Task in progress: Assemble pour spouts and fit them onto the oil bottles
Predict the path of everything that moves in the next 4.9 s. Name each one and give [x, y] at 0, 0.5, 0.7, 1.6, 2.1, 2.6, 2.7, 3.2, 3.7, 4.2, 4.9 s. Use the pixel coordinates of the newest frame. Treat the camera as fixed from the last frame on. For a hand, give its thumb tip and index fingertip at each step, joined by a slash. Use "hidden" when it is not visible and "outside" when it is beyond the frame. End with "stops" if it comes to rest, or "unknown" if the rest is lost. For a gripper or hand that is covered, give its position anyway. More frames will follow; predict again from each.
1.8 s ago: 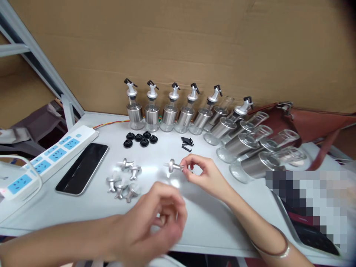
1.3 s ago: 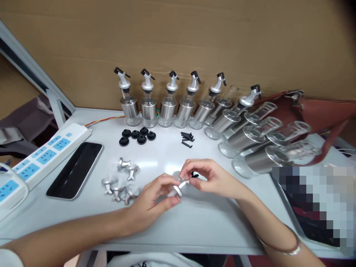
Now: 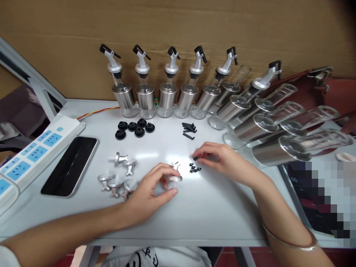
silver pour spout body: [175, 175] [177, 173] [177, 172] [178, 173] [179, 176] [182, 180] [183, 181] [178, 174] [178, 175] [188, 188] [192, 180]
small black spout cap: [195, 158] [186, 161] [184, 162] [186, 162] [188, 166] [192, 171] [192, 172] [186, 163] [187, 164] hidden hidden
left hand: [175, 190]/[181, 178] [174, 188]/[182, 177] [174, 187]/[182, 176] [173, 187]/[182, 176] [174, 190]/[184, 181] [176, 195]/[188, 187] [178, 197]/[189, 188] [173, 190]/[182, 177] [173, 189]/[183, 176] [179, 207]/[186, 179] [124, 137]/[125, 129]
right hand: [198, 158]/[193, 159] [188, 162]/[184, 162] [186, 162]/[182, 163] [187, 162]/[187, 158] [187, 165]/[173, 165] [193, 170]/[180, 174] [193, 171]/[181, 176] [189, 162]/[182, 163] [188, 165]/[184, 164] [190, 175]/[185, 176] [195, 169]/[193, 173]

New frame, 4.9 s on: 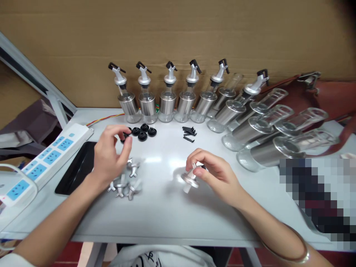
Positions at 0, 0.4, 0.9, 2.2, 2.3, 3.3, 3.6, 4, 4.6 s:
silver pour spout body: [190, 178] [190, 176] [193, 173] [181, 173] [182, 171] [179, 171] [178, 175] [177, 178] [179, 188]
black ribbed rubber stopper: [125, 139] [126, 139] [136, 142] [171, 176] [171, 173] [168, 175] [170, 177] [169, 178] [171, 191]
left hand: [129, 140]/[130, 134] [122, 137]/[122, 136] [131, 142]/[131, 144] [166, 171]/[164, 177] [166, 173]/[165, 174] [171, 181]/[167, 173] [170, 183]/[167, 176] [171, 186]/[166, 178] [171, 195]/[177, 190]
right hand: [192, 168]/[191, 172] [193, 165]/[190, 168] [195, 162]/[192, 165] [185, 174]/[189, 171] [185, 173]/[189, 170] [182, 171]/[178, 168] [181, 176]/[177, 174] [181, 181]/[178, 184] [178, 188]/[177, 191]

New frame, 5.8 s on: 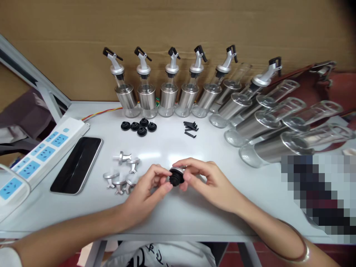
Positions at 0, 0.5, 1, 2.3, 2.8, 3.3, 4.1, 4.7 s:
silver pour spout body: [179, 171] [176, 176] [175, 181] [173, 183] [175, 171] [173, 176] stops
small black spout cap: hidden hidden hidden hidden [170, 157] [169, 161] [178, 165] [180, 165]
black ribbed rubber stopper: [176, 178] [175, 184] [175, 188] [173, 190] [175, 181] [172, 186] [167, 184] [166, 180]
black spout lever: [191, 134] [191, 134] [191, 134] [191, 134] [191, 134] [191, 134] [193, 148] [183, 175]
left hand: [171, 182]/[169, 177] [175, 185]/[175, 177] [173, 193]/[177, 184] [169, 198]/[165, 184] [174, 190]/[172, 171] [172, 188]/[173, 179] [172, 190]/[175, 181] [169, 185]/[180, 172]
right hand: [180, 174]/[171, 170] [178, 192]/[171, 182] [178, 197]/[176, 189] [176, 201]/[170, 188] [174, 183]/[181, 178] [184, 169]/[178, 170] [196, 149]/[195, 152] [188, 173]/[187, 171]

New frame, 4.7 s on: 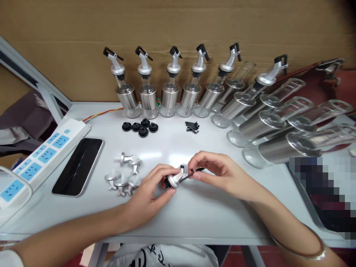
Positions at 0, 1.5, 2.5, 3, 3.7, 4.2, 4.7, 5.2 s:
left hand: [171, 187]/[182, 173] [174, 188]/[180, 174] [173, 188]/[180, 175] [173, 188]/[182, 174] [174, 188]/[182, 174] [177, 191]/[179, 174] stops
right hand: [191, 175]/[190, 173] [186, 177]/[183, 170] [186, 179]/[183, 172] [188, 177]/[185, 173] [187, 173]/[188, 173] [187, 177]/[185, 177] [186, 178]/[186, 170] [185, 177]/[187, 171]

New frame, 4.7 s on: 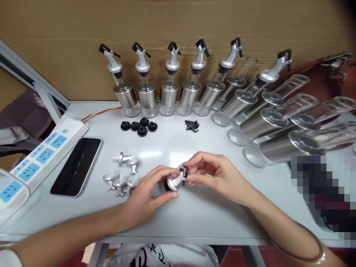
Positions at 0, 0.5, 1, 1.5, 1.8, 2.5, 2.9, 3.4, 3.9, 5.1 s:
silver pour spout body: [175, 182] [176, 182] [176, 181] [175, 182] [176, 184] [175, 183] [175, 183] [185, 169] [205, 149] [220, 149]
black ribbed rubber stopper: [167, 186] [167, 186] [167, 184] [168, 186] [168, 188] [167, 187] [167, 188] [180, 177] [199, 159] [217, 158]
black spout lever: [185, 175] [185, 175] [186, 176] [186, 177] [185, 178] [183, 176] [184, 175] [196, 159] [214, 136] [235, 137]
left hand: [177, 192]/[180, 175] [177, 191]/[182, 175] [176, 190]/[182, 174] [176, 192]/[183, 175] [178, 194]/[184, 175] [177, 193]/[183, 174] [176, 194]/[180, 172] [183, 183]/[178, 166] [237, 96]/[252, 70] unknown
right hand: [185, 178]/[185, 170] [184, 177]/[186, 171] [185, 177]/[186, 172] [185, 180]/[181, 171] [186, 184]/[182, 173] [183, 182]/[179, 171] [184, 185]/[182, 168] [194, 177]/[188, 154] [214, 145]/[202, 129] [232, 147]/[227, 125]

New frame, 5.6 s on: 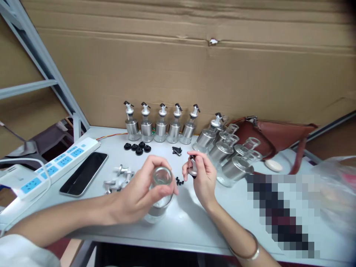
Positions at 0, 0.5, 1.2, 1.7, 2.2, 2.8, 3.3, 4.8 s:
silver pour spout body: [192, 170] [183, 154] [162, 156] [166, 154] [165, 155] [165, 162] [272, 29] [199, 113]
black ribbed rubber stopper: [192, 176] [189, 172] [166, 166] [166, 164] [165, 164] [221, 104] [275, 44] [197, 116]
black spout lever: [192, 158] [185, 142] [171, 142] [166, 143] [166, 145] [167, 155] outside [202, 107]
glass oil bottle with steel sleeve: [159, 197] [162, 187] [159, 194] [159, 201] [160, 201] [157, 203] [230, 81] [193, 125]
left hand: [170, 181]/[170, 171] [173, 181]/[172, 175] [180, 177]/[180, 161] [176, 188]/[174, 186] [177, 185]/[174, 182] [179, 194]/[183, 183] [170, 232]/[182, 205] [167, 236]/[177, 213]
right hand: [196, 155]/[189, 155] [201, 147]/[192, 147] [176, 153]/[168, 157] [164, 176]/[160, 157] [166, 171]/[160, 158] [168, 179]/[157, 170] [259, 39]/outside [180, 136]/[178, 135]

